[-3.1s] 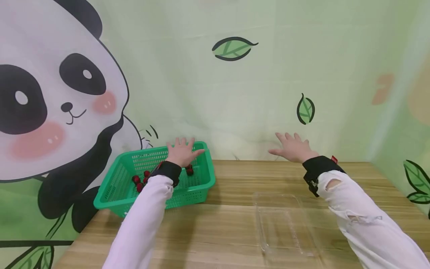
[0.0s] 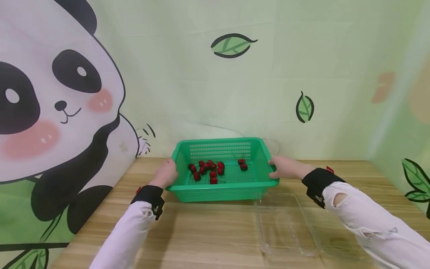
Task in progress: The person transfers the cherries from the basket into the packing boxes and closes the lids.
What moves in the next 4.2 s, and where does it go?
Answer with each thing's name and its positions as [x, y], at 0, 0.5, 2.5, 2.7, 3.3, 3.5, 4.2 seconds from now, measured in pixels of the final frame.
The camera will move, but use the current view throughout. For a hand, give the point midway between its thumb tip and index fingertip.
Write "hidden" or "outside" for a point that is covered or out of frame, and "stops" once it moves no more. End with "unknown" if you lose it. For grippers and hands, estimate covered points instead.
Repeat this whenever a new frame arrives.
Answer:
green plastic basket: [222, 170] [235, 169] [252, 168] stops
left hand: [174, 165] [184, 161] [201, 160] stops

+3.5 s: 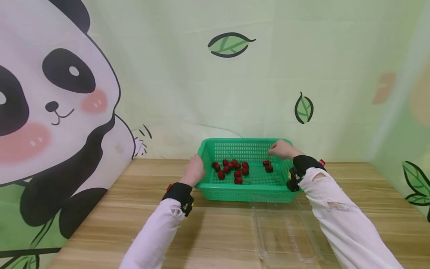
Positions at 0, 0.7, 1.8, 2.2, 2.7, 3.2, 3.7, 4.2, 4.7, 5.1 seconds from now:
pair of red cherries: [267, 166] [267, 166] [268, 167] [269, 167] [269, 166] [265, 162] [262, 154] [260, 153] [265, 159] [263, 163]
right hand: [260, 151] [260, 154] [259, 159] [259, 161] [259, 160] [255, 155] [253, 149] [251, 148] [257, 149] [256, 153]

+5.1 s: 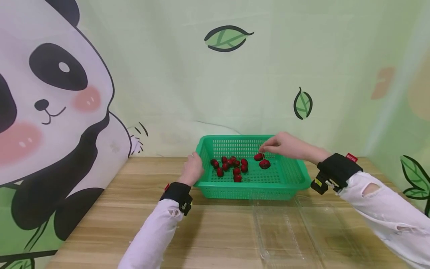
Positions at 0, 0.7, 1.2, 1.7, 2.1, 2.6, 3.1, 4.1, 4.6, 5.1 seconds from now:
pair of red cherries: [262, 161] [268, 189] [265, 204] [264, 214] [261, 215] stops
right hand: [255, 150] [258, 174] [255, 190] [254, 201] [252, 203] [252, 205] [253, 204] [252, 202] [244, 185] [238, 158]

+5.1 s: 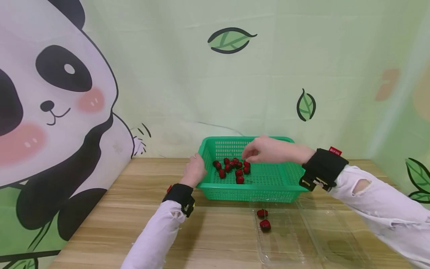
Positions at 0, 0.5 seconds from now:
right hand: [240, 160] [257, 150]

